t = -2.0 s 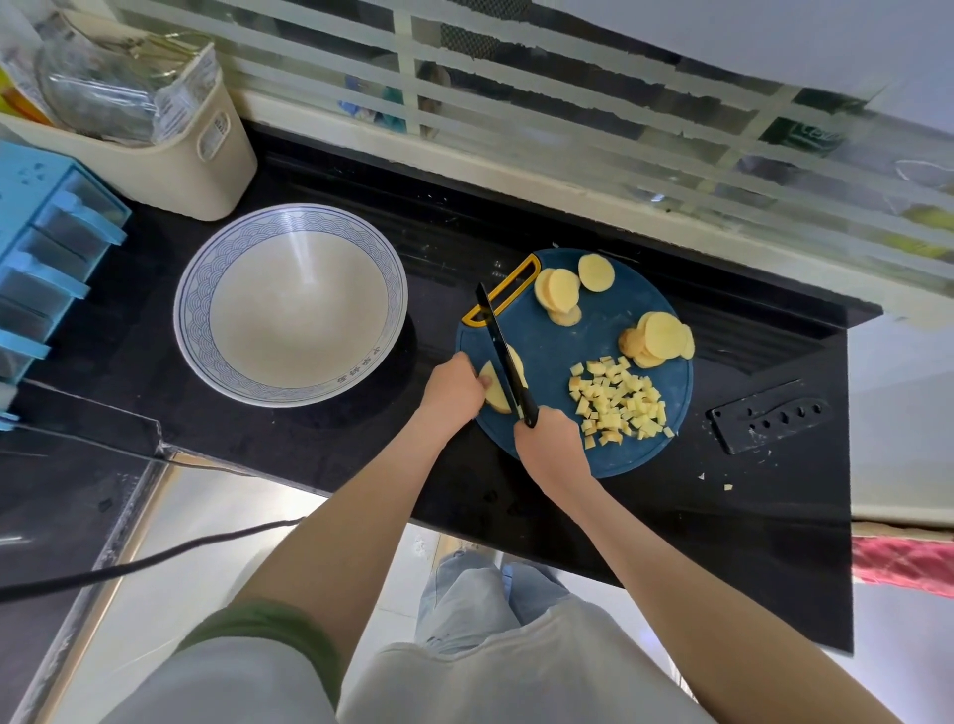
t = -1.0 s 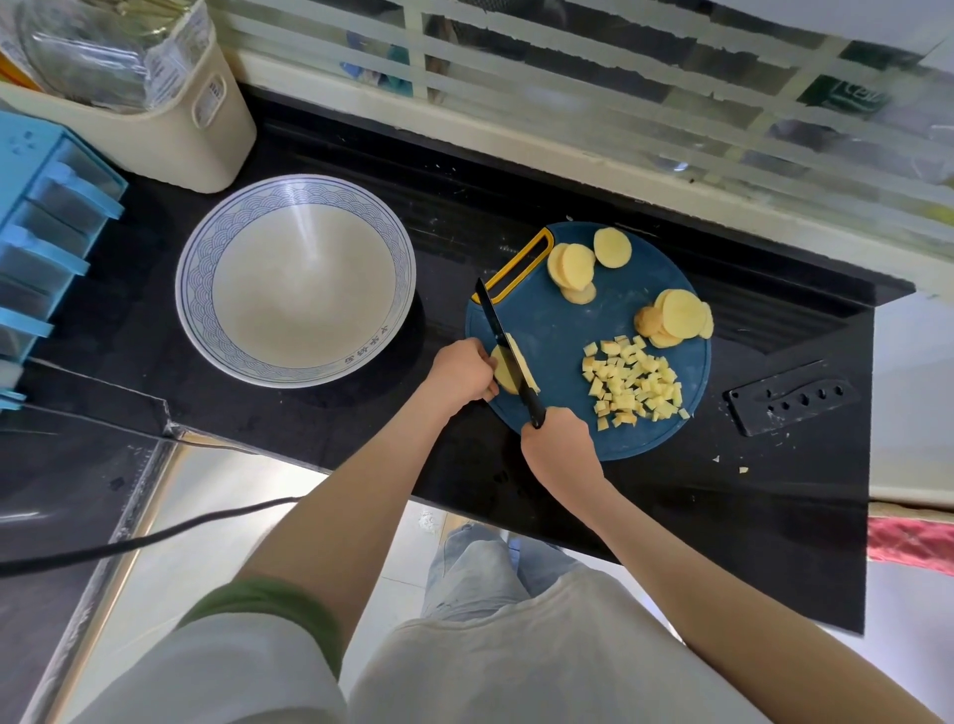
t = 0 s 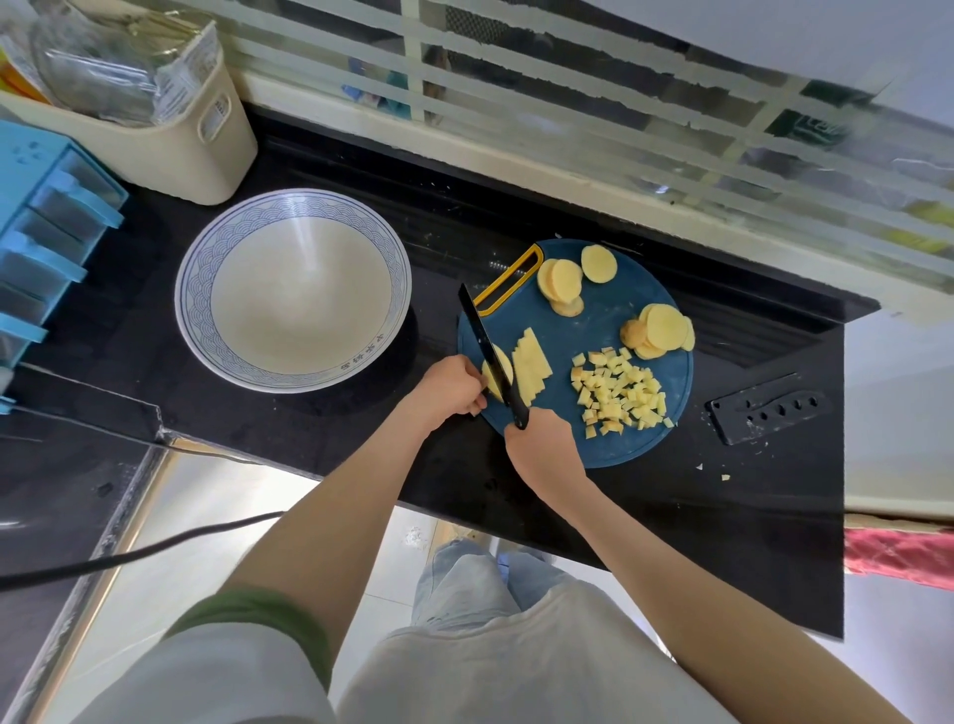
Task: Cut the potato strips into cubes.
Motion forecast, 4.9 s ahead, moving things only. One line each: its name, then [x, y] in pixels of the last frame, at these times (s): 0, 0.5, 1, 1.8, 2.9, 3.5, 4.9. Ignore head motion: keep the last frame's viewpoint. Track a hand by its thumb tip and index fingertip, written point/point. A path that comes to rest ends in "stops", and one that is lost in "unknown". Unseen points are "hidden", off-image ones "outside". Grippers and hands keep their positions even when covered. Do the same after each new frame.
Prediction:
black kitchen knife: [492, 358] [489, 365] [513, 343] [569, 392] [560, 349] [591, 346] [587, 339]
bunch of potato strips: [516, 370] [518, 370] [527, 364] [540, 378] [539, 377] [545, 369] [538, 374]
left hand: [481, 376]/[483, 381] [477, 383]/[483, 385] [482, 389]/[487, 395] [565, 360]/[567, 336] [449, 290]/[446, 268] [555, 369]/[537, 341] [533, 400]/[567, 365]
right hand: [516, 424]/[518, 438] [514, 425]/[518, 436] [534, 414]/[534, 430] [586, 409]/[600, 410] [592, 403]/[599, 423] [612, 410]/[613, 427] [606, 403]/[609, 421]

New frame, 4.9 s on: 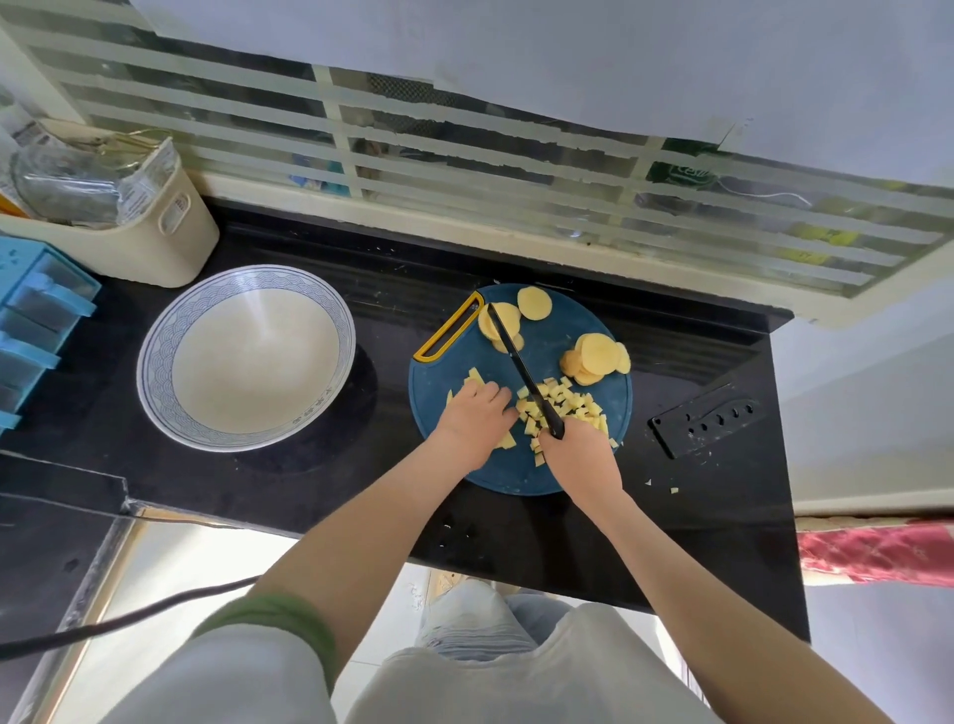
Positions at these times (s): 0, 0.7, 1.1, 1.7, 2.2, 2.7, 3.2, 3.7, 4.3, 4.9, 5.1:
black kitchen knife: [523, 372] [504, 372] [496, 390] [502, 401] [502, 378] [505, 385] [507, 407] [509, 409] [519, 420] [525, 397] [516, 391]
left hand: [482, 434]/[511, 398] [452, 389]/[416, 392] [491, 414]/[435, 395] [496, 420]/[442, 379] [476, 437]/[440, 399] [457, 436]/[445, 401] [475, 445]/[447, 407] [490, 429]/[449, 384] [504, 407]/[450, 365] [501, 422]/[467, 374] [495, 434]/[476, 371]
right hand: [547, 429]/[552, 446] [531, 421]/[536, 436] [526, 440]/[533, 454] [526, 460]/[531, 474] [528, 430]/[532, 444] [527, 444]/[526, 453] [523, 471]/[523, 482] [521, 468]/[521, 479] [529, 480]/[529, 497] [547, 453]/[549, 468] [542, 445]/[543, 463]

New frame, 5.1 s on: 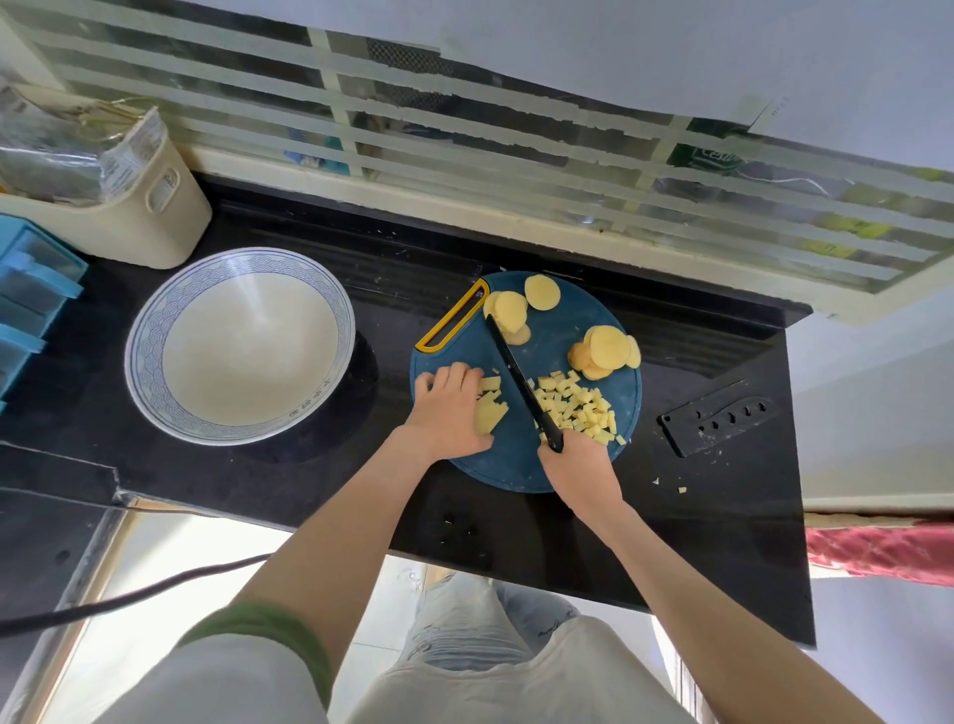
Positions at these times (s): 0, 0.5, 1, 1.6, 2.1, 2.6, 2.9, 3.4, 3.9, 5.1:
black kitchen knife: [522, 385] [510, 384] [510, 387] [510, 390] [507, 394] [506, 391] [512, 385] [495, 393] [495, 391] [492, 398]
left hand: [499, 429]/[480, 363] [447, 390]/[413, 371] [475, 372]/[439, 345] [443, 379]/[446, 353] [445, 393]/[439, 356] [469, 386]/[468, 367] [490, 419]/[467, 366] [488, 422]/[461, 370] [488, 424]/[464, 371] [478, 419]/[450, 371]
right hand: [547, 441]/[549, 461] [535, 435]/[538, 450] [532, 442]/[536, 459] [533, 446]/[536, 464] [529, 450]/[532, 470] [531, 448]/[532, 465] [532, 443]/[533, 461] [520, 458]/[518, 469] [515, 450]/[518, 461] [516, 460]/[517, 469]

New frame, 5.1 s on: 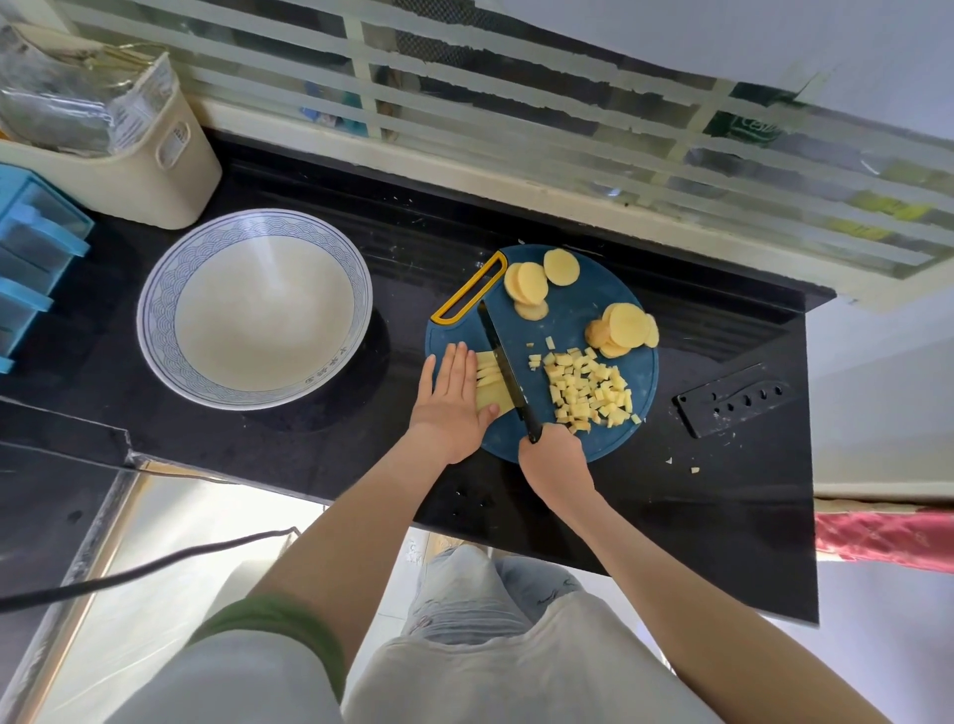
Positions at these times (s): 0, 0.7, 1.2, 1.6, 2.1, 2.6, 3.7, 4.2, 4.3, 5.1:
black kitchen knife: [508, 373] [531, 374] [564, 390] [578, 408] [586, 400] [588, 401] [583, 389] [515, 354] stops
bunch of potato strips: [490, 384] [491, 385] [485, 374] [479, 364] [479, 364] [479, 364] [479, 364] [491, 387] stops
left hand: [494, 394]/[467, 344] [494, 396]/[470, 344] [511, 365]/[539, 354] [571, 378]/[601, 396] [570, 374]/[605, 382] [572, 370]/[617, 382] [524, 345]/[561, 310] [497, 388]/[470, 341] [496, 390]/[469, 343] [508, 400]/[465, 343]
right hand: [531, 436]/[531, 445] [559, 438]/[557, 450] [594, 422]/[604, 423] [624, 438]/[629, 435] [633, 431]/[638, 429] [632, 429]/[639, 427] [637, 433]/[650, 432] [546, 413]/[553, 430] [539, 416]/[545, 434] [531, 422]/[531, 436]

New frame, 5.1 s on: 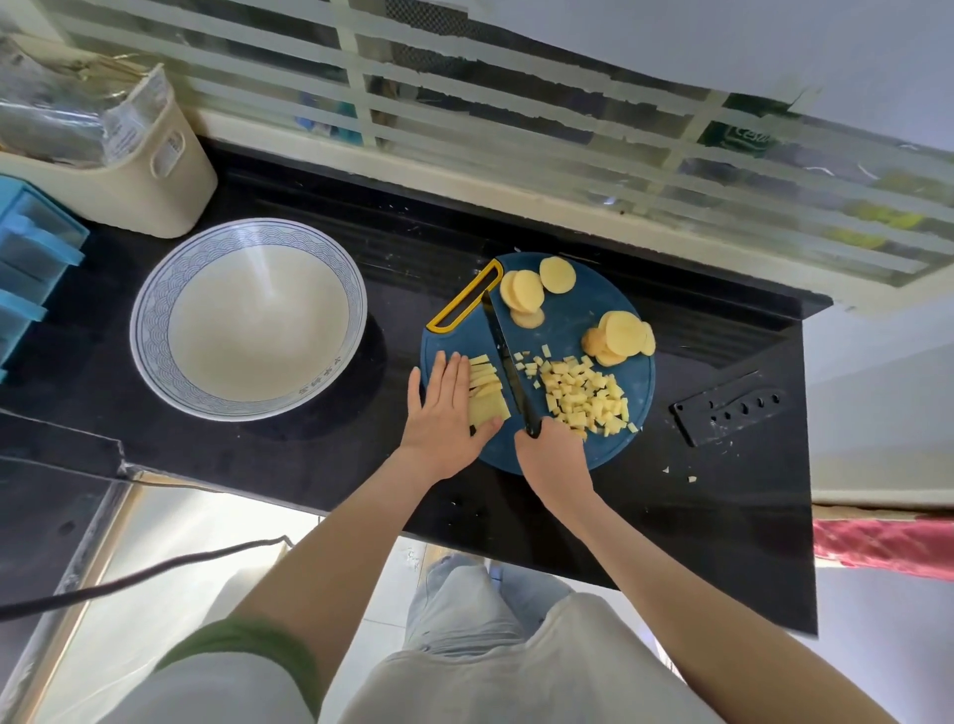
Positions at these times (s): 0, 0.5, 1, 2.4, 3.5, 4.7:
black kitchen knife: [510, 369] [502, 376] [492, 377] [494, 379] [531, 366] [599, 412]
left hand: [503, 409]/[460, 352] [501, 426]/[471, 349] [499, 411]/[463, 350] [494, 409]/[478, 358] [491, 409]/[478, 358] [588, 379]/[626, 381]
right hand: [527, 431]/[527, 446] [523, 438]/[525, 453] [512, 436]/[515, 452] [514, 438]/[519, 447] [561, 422]/[564, 441] [637, 435]/[649, 430]

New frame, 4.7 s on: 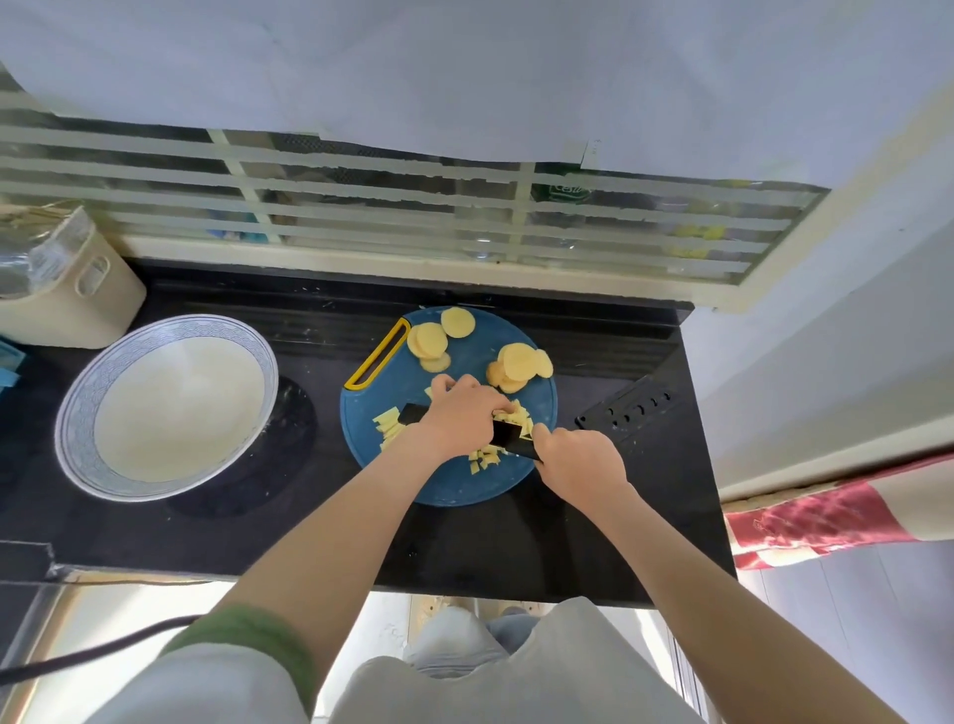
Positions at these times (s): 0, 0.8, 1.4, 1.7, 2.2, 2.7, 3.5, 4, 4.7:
black kitchen knife: [499, 433] [407, 416] [408, 423] [409, 425] [412, 425] [428, 408] [453, 437] [490, 437] [477, 423]
bunch of potato strips: [391, 427] [394, 436] [387, 437] [383, 436] [376, 434] [371, 435] [368, 429] stops
left hand: [480, 405]/[518, 401] [398, 447]/[373, 413] [400, 450]/[381, 408] [401, 453]/[382, 415] [399, 449]/[381, 408] [393, 447]/[377, 409] [419, 413]/[453, 410] [468, 416]/[505, 420] [430, 398]/[464, 396]
right hand: [535, 447]/[546, 441] [442, 469]/[445, 479] [431, 479]/[432, 490] [431, 482]/[435, 490] [441, 478]/[445, 489] [456, 465]/[454, 478] [503, 459]/[507, 459] [534, 491]/[536, 477] [532, 451]/[540, 445]

